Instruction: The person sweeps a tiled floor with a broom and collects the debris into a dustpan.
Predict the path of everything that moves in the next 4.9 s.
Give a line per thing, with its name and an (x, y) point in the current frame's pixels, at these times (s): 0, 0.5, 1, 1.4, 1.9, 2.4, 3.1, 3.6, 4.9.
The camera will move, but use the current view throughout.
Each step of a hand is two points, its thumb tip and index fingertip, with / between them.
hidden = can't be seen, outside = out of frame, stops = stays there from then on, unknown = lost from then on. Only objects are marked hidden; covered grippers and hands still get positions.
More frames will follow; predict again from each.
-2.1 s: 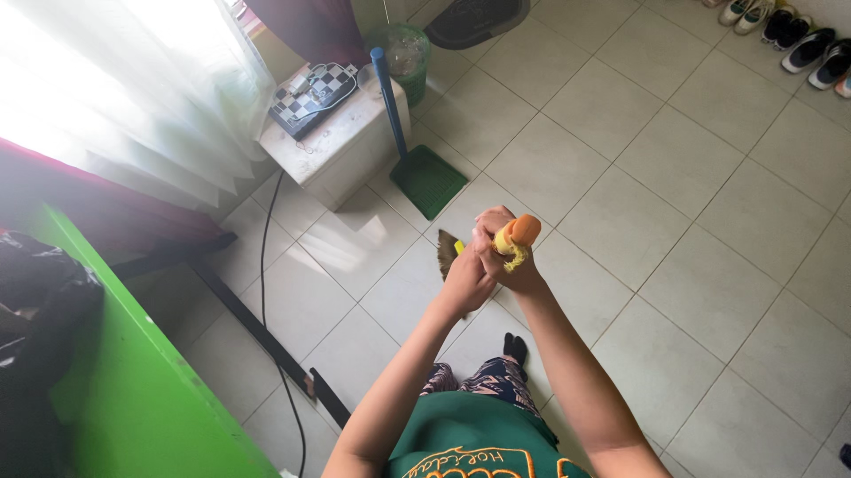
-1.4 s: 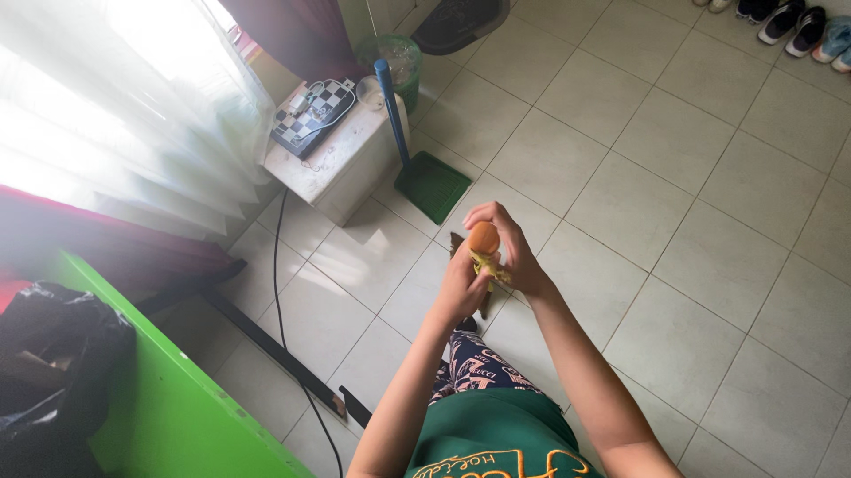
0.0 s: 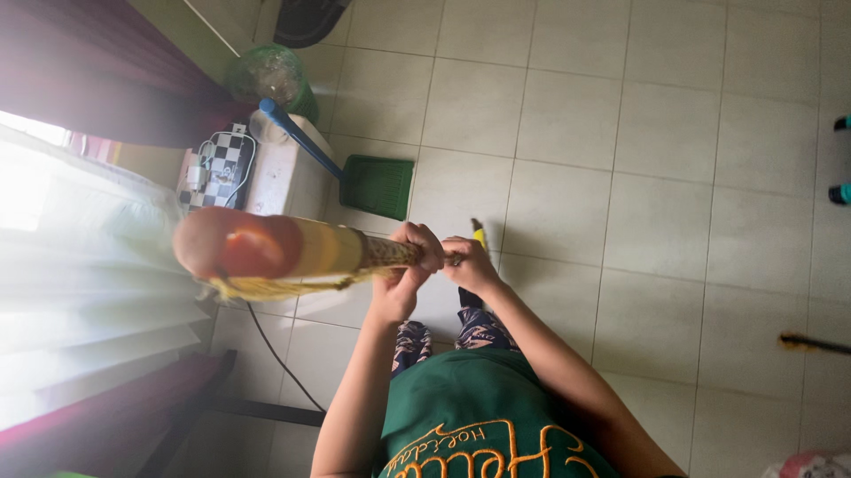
yellow leopard-print broom: (415, 255) (452, 259) (452, 260) (457, 255) (462, 250) (468, 259) (450, 226) (440, 226) (427, 184)
left hand: (431, 256)/(425, 258) (421, 216)/(406, 237) (434, 227)/(410, 249) (459, 270)/(435, 271) (449, 225)/(431, 244) (473, 262)/(460, 270) (434, 224)/(415, 234) (417, 188)/(407, 204) (443, 194)/(422, 184)
right hand: (439, 261)/(447, 259) (477, 271)/(484, 271) (464, 266)/(469, 267) (455, 242)/(464, 254) (478, 257)/(477, 259) (457, 253)/(467, 264) (452, 217)/(465, 232) (451, 231)/(462, 242) (415, 184)/(423, 183)

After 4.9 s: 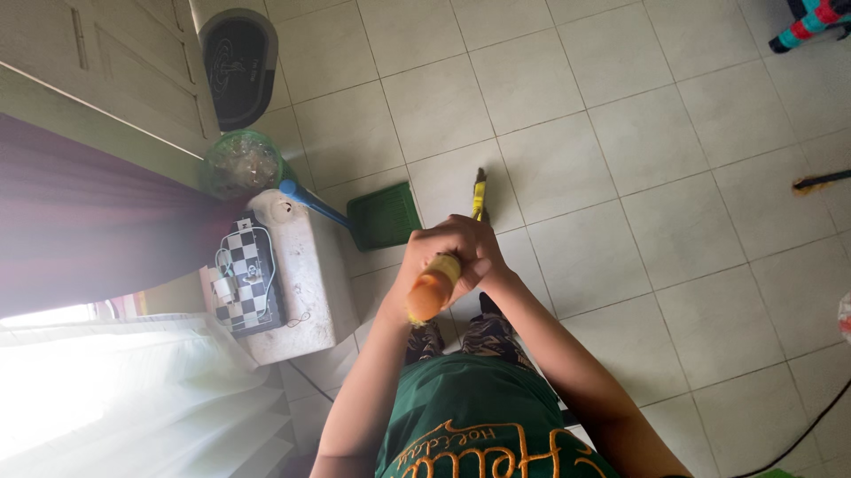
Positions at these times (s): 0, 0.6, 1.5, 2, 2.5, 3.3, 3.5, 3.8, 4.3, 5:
yellow leopard-print broom: (455, 252) (542, 220) (543, 260) (466, 369) (435, 446) (445, 449) (439, 458) (428, 470) (432, 435) (429, 428)
left hand: (486, 267)/(461, 266) (550, 266)/(526, 195) (532, 267)/(513, 253) (466, 355)/(456, 355) (434, 426)/(424, 429) (439, 437)/(429, 439) (436, 443)/(426, 444) (423, 454)/(414, 456) (423, 423)/(413, 421) (420, 411)/(410, 409)
right hand: (436, 249)/(443, 244) (515, 208)/(535, 220) (541, 275)/(564, 272) (474, 369)/(498, 364) (450, 456)/(464, 458) (454, 467)/(469, 465) outside/(468, 474) outside (441, 455)/(456, 459) (443, 459)/(452, 462)

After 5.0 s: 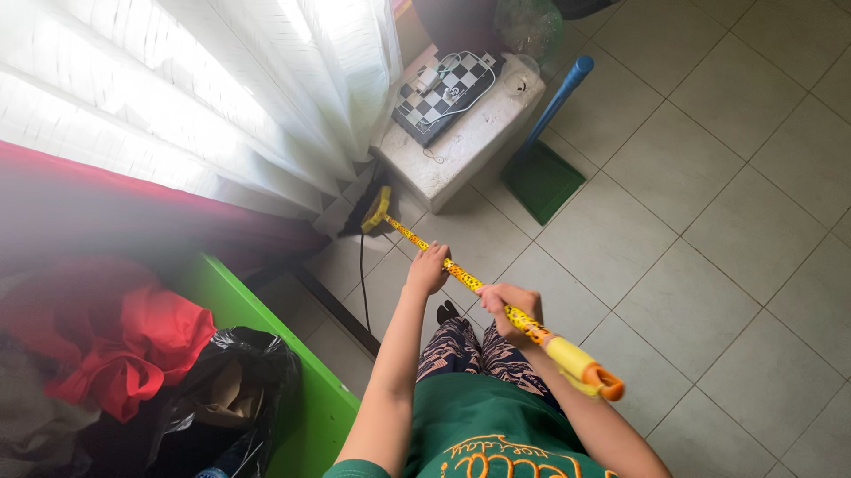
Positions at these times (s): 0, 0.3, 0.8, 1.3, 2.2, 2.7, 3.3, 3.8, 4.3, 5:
yellow leopard-print broom: (464, 276) (480, 269) (484, 263) (476, 264) (506, 271) (546, 282) (504, 302) (504, 301) (541, 296) (589, 297)
left hand: (447, 268)/(445, 258) (464, 262)/(458, 254) (466, 258)/(464, 249) (467, 250)/(457, 250) (497, 263)/(483, 260) (531, 262)/(516, 269) (489, 286)/(476, 291) (491, 284)/(478, 287) (525, 280)/(510, 281) (566, 271)/(548, 280)
right hand: (491, 292)/(487, 302) (520, 283)/(518, 298) (521, 272)/(509, 280) (513, 279)/(512, 295) (539, 285)/(530, 289) (606, 300)/(610, 318) (545, 314)/(542, 327) (542, 320)/(534, 328) (586, 312)/(578, 325) (670, 319)/(666, 342)

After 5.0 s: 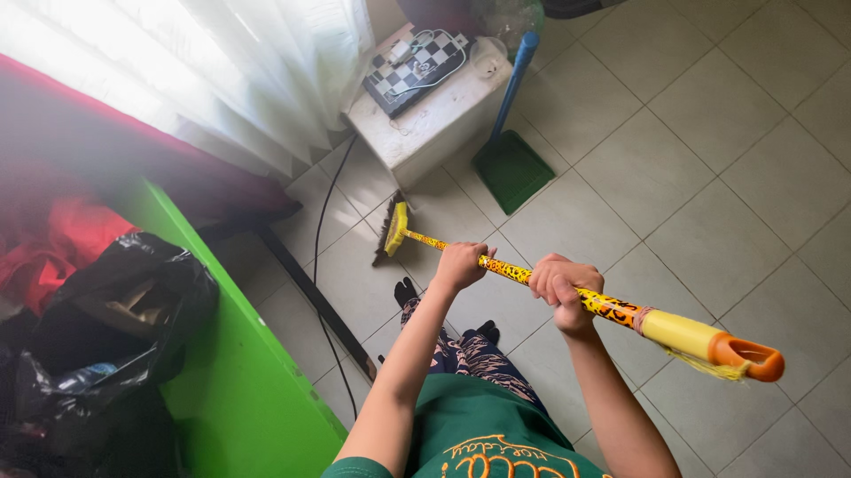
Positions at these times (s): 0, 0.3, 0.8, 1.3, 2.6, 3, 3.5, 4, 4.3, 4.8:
yellow leopard-print broom: (505, 270) (467, 274) (439, 282) (411, 263) (431, 237) (408, 243) (409, 231) (436, 246) (424, 239) (418, 250)
left hand: (495, 251)/(480, 261) (455, 257)/(442, 264) (434, 271)/(426, 274) (409, 253)/(395, 263) (423, 233)/(415, 235) (393, 243)/(396, 239) (412, 228)/(401, 228) (429, 244)/(424, 241) (415, 233)/(410, 232) (410, 244)/(407, 241)
right hand: (557, 276)/(559, 303) (505, 283)/(512, 302) (458, 291)/(473, 301) (436, 255)/(443, 272) (461, 230)/(468, 249) (422, 241)/(422, 257) (423, 239)/(430, 252) (458, 246)/(461, 268) (449, 243)/(450, 262) (436, 251)/(437, 270)

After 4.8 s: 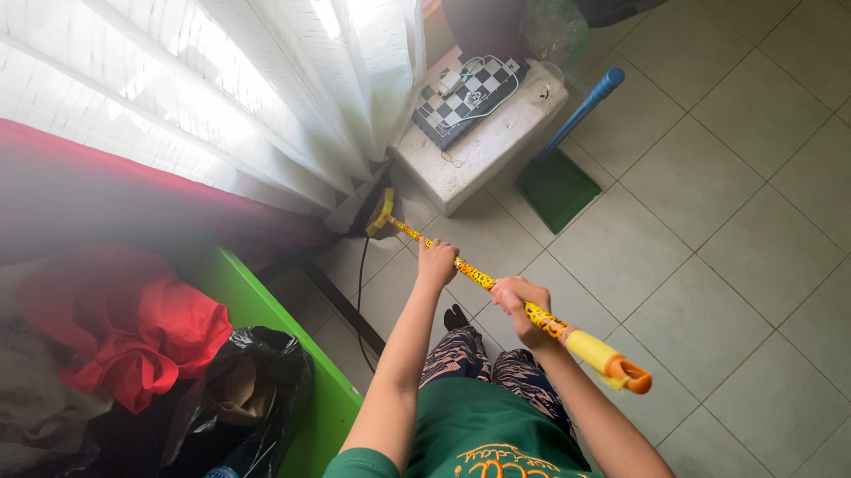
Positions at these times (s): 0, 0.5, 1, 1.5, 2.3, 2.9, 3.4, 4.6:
yellow leopard-print broom: (475, 275) (449, 271) (417, 267) (383, 266) (281, 228) (219, 229) (142, 227) (174, 232)
left hand: (458, 261)/(454, 257) (432, 258)/(432, 256) (403, 257)/(407, 254) (373, 261)/(380, 256) (300, 231)/(304, 217) (254, 225)/(252, 213) (192, 219)/(200, 202) (236, 205)/(246, 203)
right hand: (507, 290)/(507, 309) (472, 293)/(475, 304) (427, 294)/(434, 297) (379, 289)/(390, 293) (236, 239)/(255, 242) (122, 238)/(171, 245) (52, 241)/(105, 248) (48, 215)/(103, 230)

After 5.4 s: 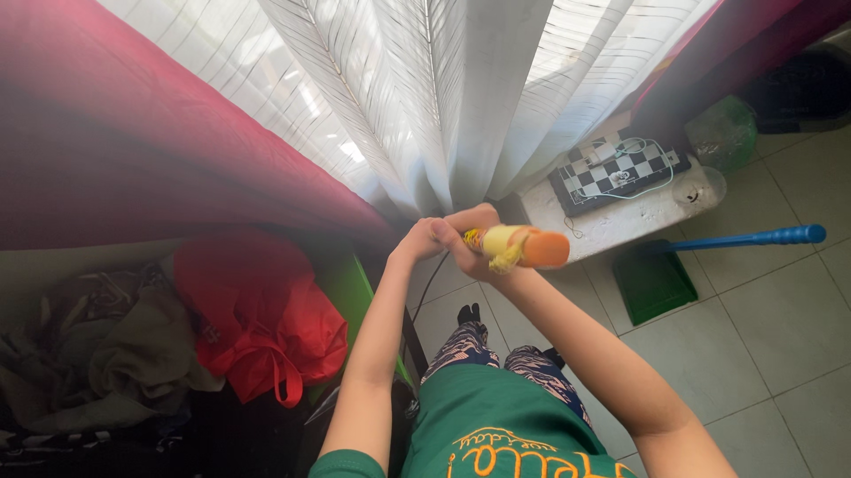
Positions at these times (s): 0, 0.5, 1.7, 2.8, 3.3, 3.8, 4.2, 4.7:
yellow leopard-print broom: (459, 238) (477, 262) (581, 312) (598, 334) (591, 344) (575, 348) (576, 353) (588, 367)
left hand: (449, 237)/(453, 230) (467, 255)/(461, 252) (564, 299)/(545, 299) (565, 308)/(553, 311) (563, 319)/(550, 324) (553, 324)/(532, 329) (559, 332)/(532, 333) (554, 341)/(534, 334)
right hand: (434, 225)/(450, 245) (466, 265)/(482, 284) (645, 353)/(649, 359) (684, 393)/(689, 398) (678, 410)/(682, 409) (653, 402)/(653, 404) (649, 396)/(654, 411) (685, 423)/(687, 449)

